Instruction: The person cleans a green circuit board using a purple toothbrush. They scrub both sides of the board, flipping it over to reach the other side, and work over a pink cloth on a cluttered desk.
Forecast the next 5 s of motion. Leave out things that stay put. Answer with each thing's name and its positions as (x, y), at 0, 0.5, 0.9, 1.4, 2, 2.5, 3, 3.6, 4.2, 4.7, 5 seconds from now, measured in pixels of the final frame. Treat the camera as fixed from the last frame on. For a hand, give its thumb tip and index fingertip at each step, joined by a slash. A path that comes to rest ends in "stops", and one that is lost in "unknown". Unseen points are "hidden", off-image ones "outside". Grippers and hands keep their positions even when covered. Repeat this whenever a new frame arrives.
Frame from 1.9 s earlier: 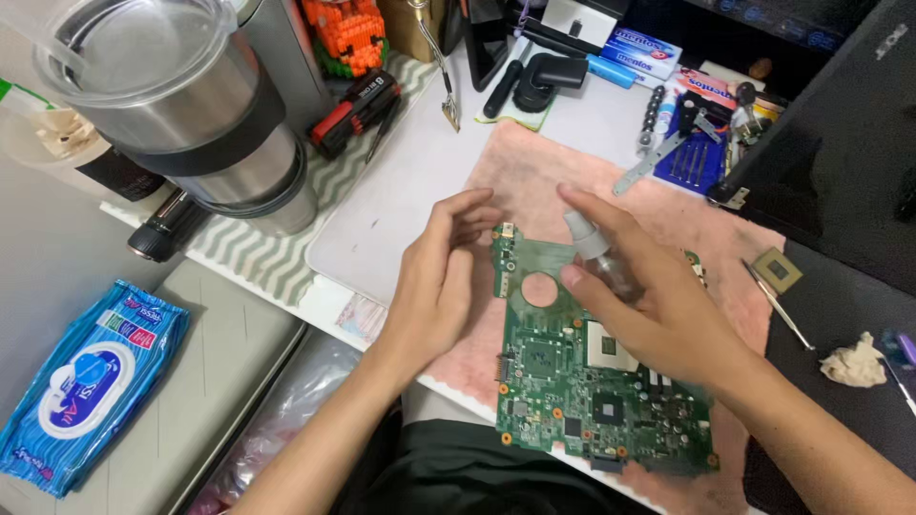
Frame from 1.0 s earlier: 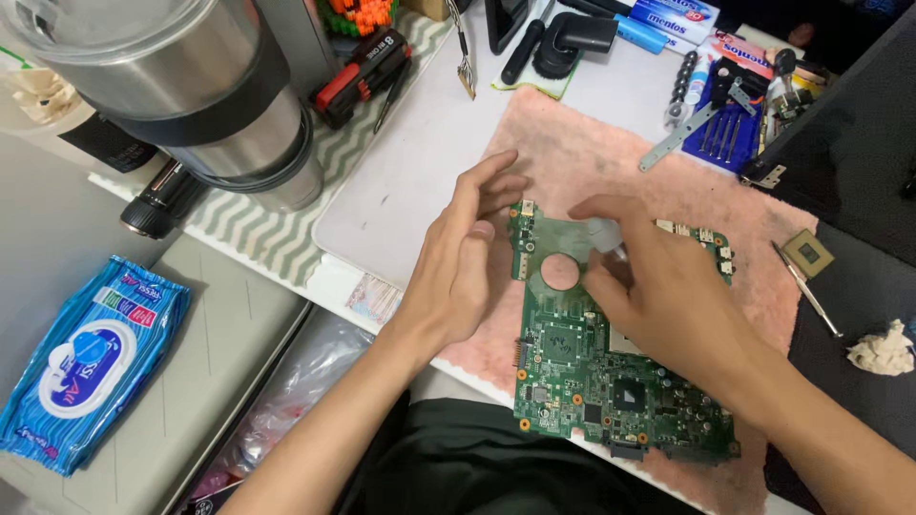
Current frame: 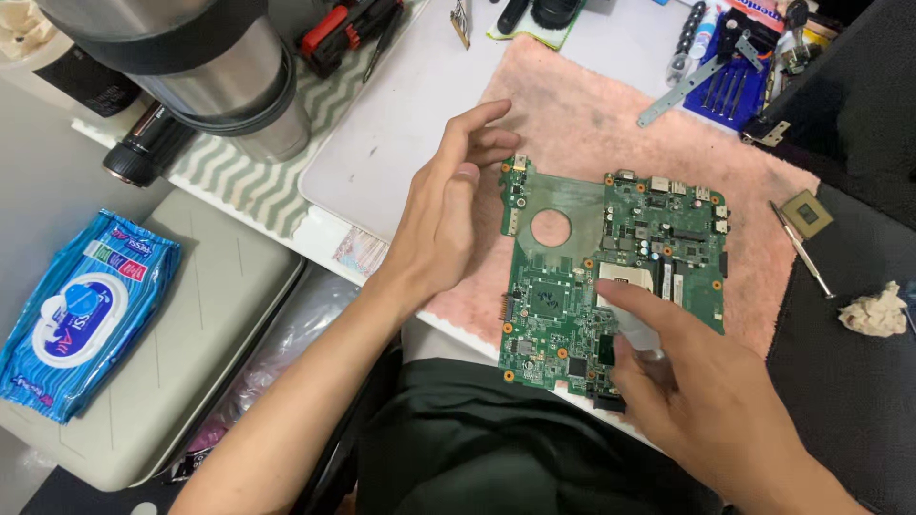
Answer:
small clear spray bottle: (648, 351) (674, 394) (617, 415) (713, 423) (761, 448) (778, 370) (702, 320) (720, 216) (793, 223) (798, 304) (855, 372)
left hand: (465, 159)/(506, 108) (468, 161)/(511, 118) (476, 160)/(515, 120) (483, 163)/(519, 121) (509, 168)/(530, 123) (520, 171)/(538, 126) (529, 173)/(539, 122) (514, 162)/(536, 119) (516, 158)/(537, 124) (523, 163)/(537, 125) (528, 168)/(537, 127)
right hand: (619, 361)/(603, 293) (643, 402)/(636, 341) (612, 414)/(579, 365) (687, 434)/(681, 370) (740, 464)/(741, 402) (760, 380)/(772, 325) (699, 338)/(688, 285) (708, 237)/(698, 172) (770, 240)/(777, 182) (781, 313)/(786, 265) (821, 365)/(847, 312)

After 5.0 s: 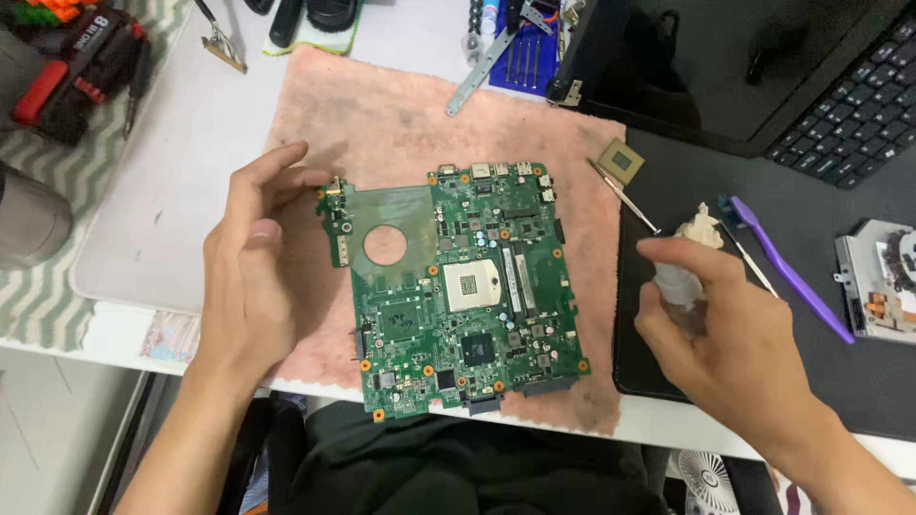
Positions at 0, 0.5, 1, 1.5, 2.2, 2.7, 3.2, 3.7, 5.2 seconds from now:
small clear spray bottle: (683, 296) (694, 356) (553, 83) outside outside stops
purple toothbrush: (789, 270) (789, 270) (789, 270) (789, 270) (789, 270) (773, 239) (452, 213) (385, 162) (315, 68)
left hand: (256, 218)/(301, 153) (262, 224)/(304, 157) (270, 220)/(304, 157) (294, 216)/(312, 156) (302, 216)/(307, 155) (312, 228)/(300, 146) (299, 243)/(292, 154) (296, 244)/(276, 148) (335, 270)/(220, 106)
right hand: (653, 301)/(657, 248) (658, 359)/(663, 311) (551, 62)/(559, 45) outside (769, 185)/(757, 174) (770, 248)/(771, 237) (462, 222)/(453, 208) (379, 190)/(364, 174) (374, 60)/(312, 117)

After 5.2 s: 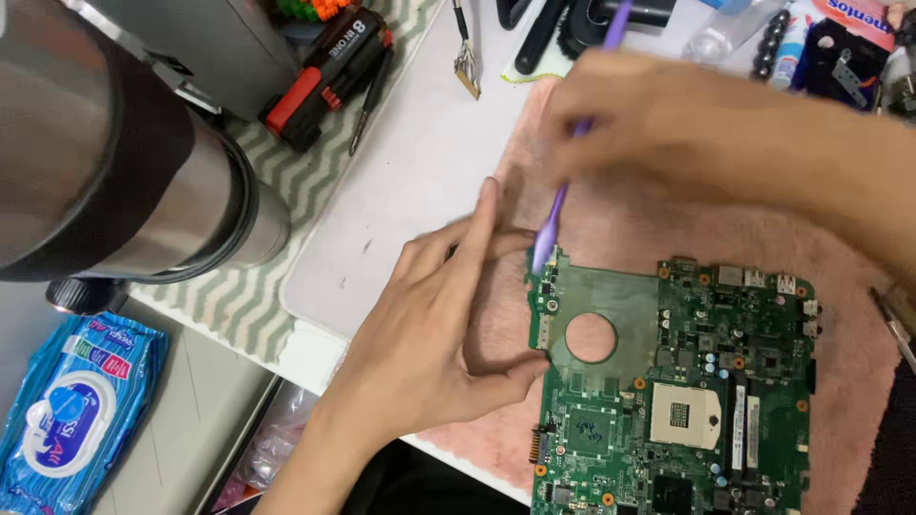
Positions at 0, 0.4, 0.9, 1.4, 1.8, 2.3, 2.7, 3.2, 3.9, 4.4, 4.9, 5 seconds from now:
purple toothbrush: (580, 132) (559, 201) (610, 153) (599, 168) (600, 164) (600, 192) (607, 251) (794, 460) (770, 474) (771, 466) (775, 461) (780, 459)
left hand: (543, 377)/(488, 184) (538, 373)/(487, 184) (535, 366)/(504, 189) (535, 358)/(515, 198) (534, 360)/(518, 202) (531, 363)/(515, 202) (527, 371)/(539, 238) (545, 367)/(560, 337) (549, 357)/(600, 341) (565, 364)/(591, 338) (561, 365)/(588, 334) (562, 361)/(578, 332)
right hand: (645, 125)/(551, 182) (556, 247)/(542, 241) (631, 167)/(589, 197) (559, 200)/(574, 209) (627, 183)/(571, 204) (628, 232)/(583, 237) (631, 290)/(590, 298) outside/(723, 458) (793, 509)/(744, 451) (805, 486)/(751, 444) (805, 499)/(754, 440) (807, 481)/(759, 442)

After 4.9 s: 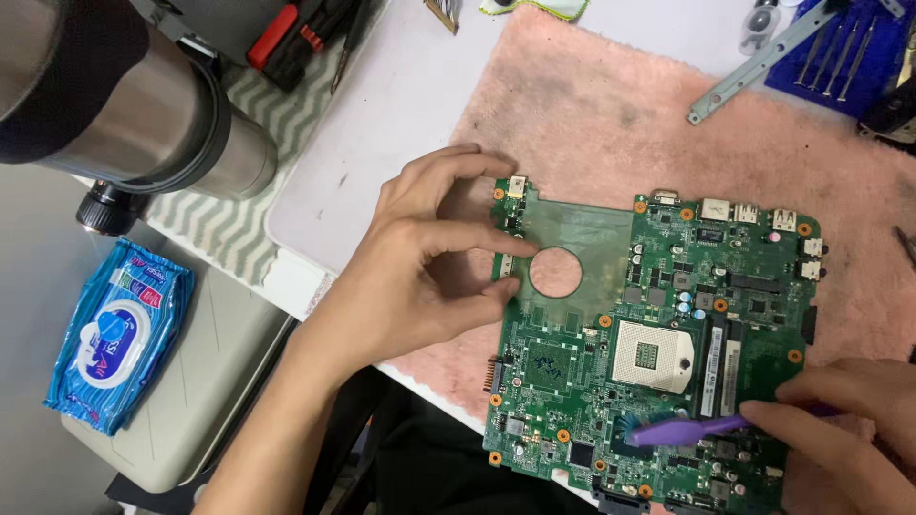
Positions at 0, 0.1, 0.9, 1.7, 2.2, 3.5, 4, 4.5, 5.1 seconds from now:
purple toothbrush: (763, 418) (766, 415) (677, 219) (632, 303) (637, 286) (665, 351) (665, 331) (578, 243) (567, 199)
left hand: (516, 293)/(539, 258) (513, 287)/(527, 255) (491, 276)/(497, 195) (484, 285)/(500, 199) (485, 288)/(498, 200) (482, 288)/(501, 202) (481, 290)/(500, 208) (481, 285)/(503, 202) (489, 281)/(503, 196)
right hand: (797, 462)/(744, 397) (800, 442)/(748, 399) (648, 216)/(642, 200) (600, 310)/(583, 299) (620, 294)/(604, 275) (648, 359)/(605, 350) (635, 339)/(600, 340) (584, 258)/(542, 278) (590, 211)/(551, 245)

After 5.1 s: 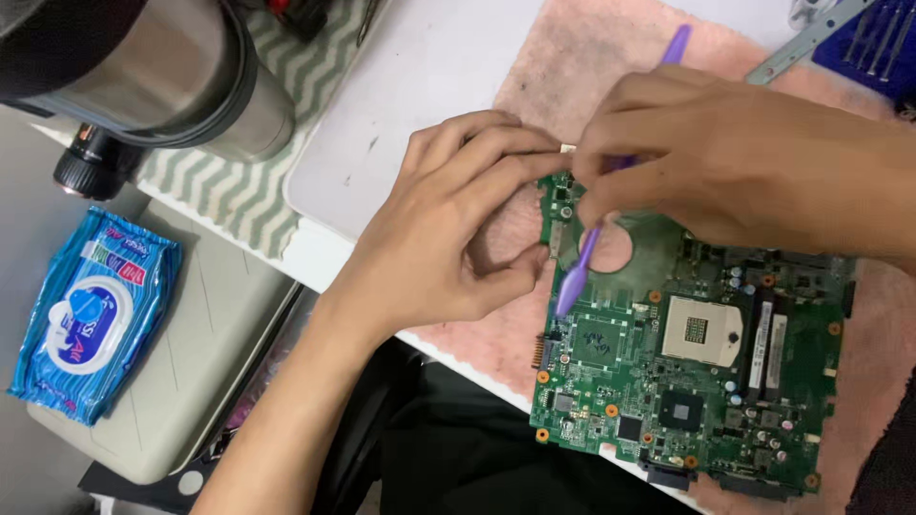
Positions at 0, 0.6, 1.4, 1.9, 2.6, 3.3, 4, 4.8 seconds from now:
purple toothbrush: (618, 172) (601, 220) (609, 271) (591, 300) (646, 270) (626, 229) (668, 211) (697, 230)
left hand: (547, 257)/(569, 166) (538, 265)/(562, 170) (531, 273)/(563, 184) (529, 280)/(569, 190) (533, 277)/(569, 191) (534, 278)/(569, 184) (536, 273)/(570, 180) (536, 276)/(569, 188)
right hand: (641, 186)/(601, 220) (617, 225)/(577, 253) (656, 263)/(573, 317) (620, 327)/(569, 344) (684, 280)/(615, 319) (611, 248)/(586, 258) (690, 209)/(621, 251) (727, 227)/(644, 256)

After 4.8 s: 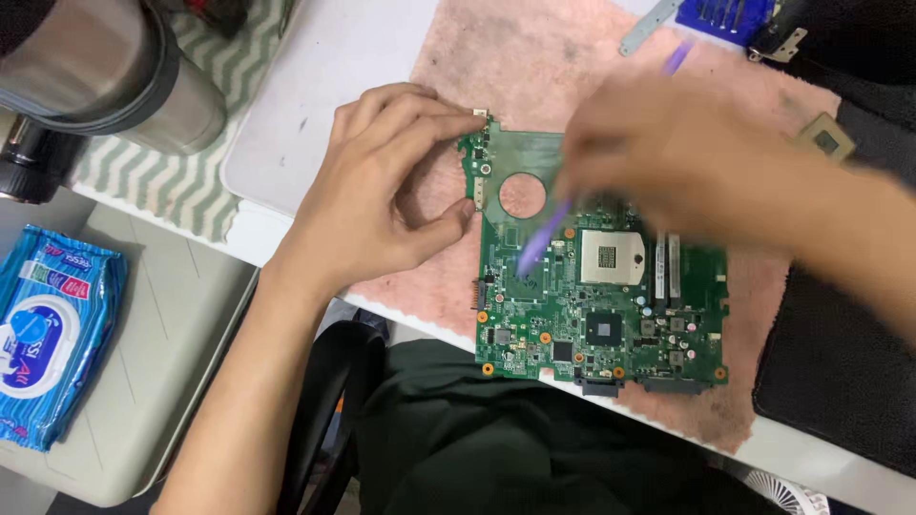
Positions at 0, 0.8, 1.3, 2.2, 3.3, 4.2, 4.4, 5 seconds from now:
purple toothbrush: (601, 160) (608, 139) (552, 239) (583, 179) (700, 113) (803, 197) (826, 271) (826, 277)
green circuit board: (601, 253) (601, 253) (601, 253) (601, 253) (601, 253) (592, 302) (594, 241) (635, 259)
left hand: (467, 213)/(483, 128) (467, 213)/(484, 130) (464, 214)/(481, 130) (477, 211)/(494, 126) (505, 438)/(492, 462) (372, 340)/(410, 356) (384, 214)/(461, 168) (476, 157)/(520, 141)
right hand: (626, 155)/(561, 189) (625, 159)/(571, 180) (556, 254)/(525, 277) (621, 176)/(561, 219) (691, 113)/(682, 106) (804, 200)/(782, 179) (832, 285)/(822, 248) (837, 274)/(841, 255)

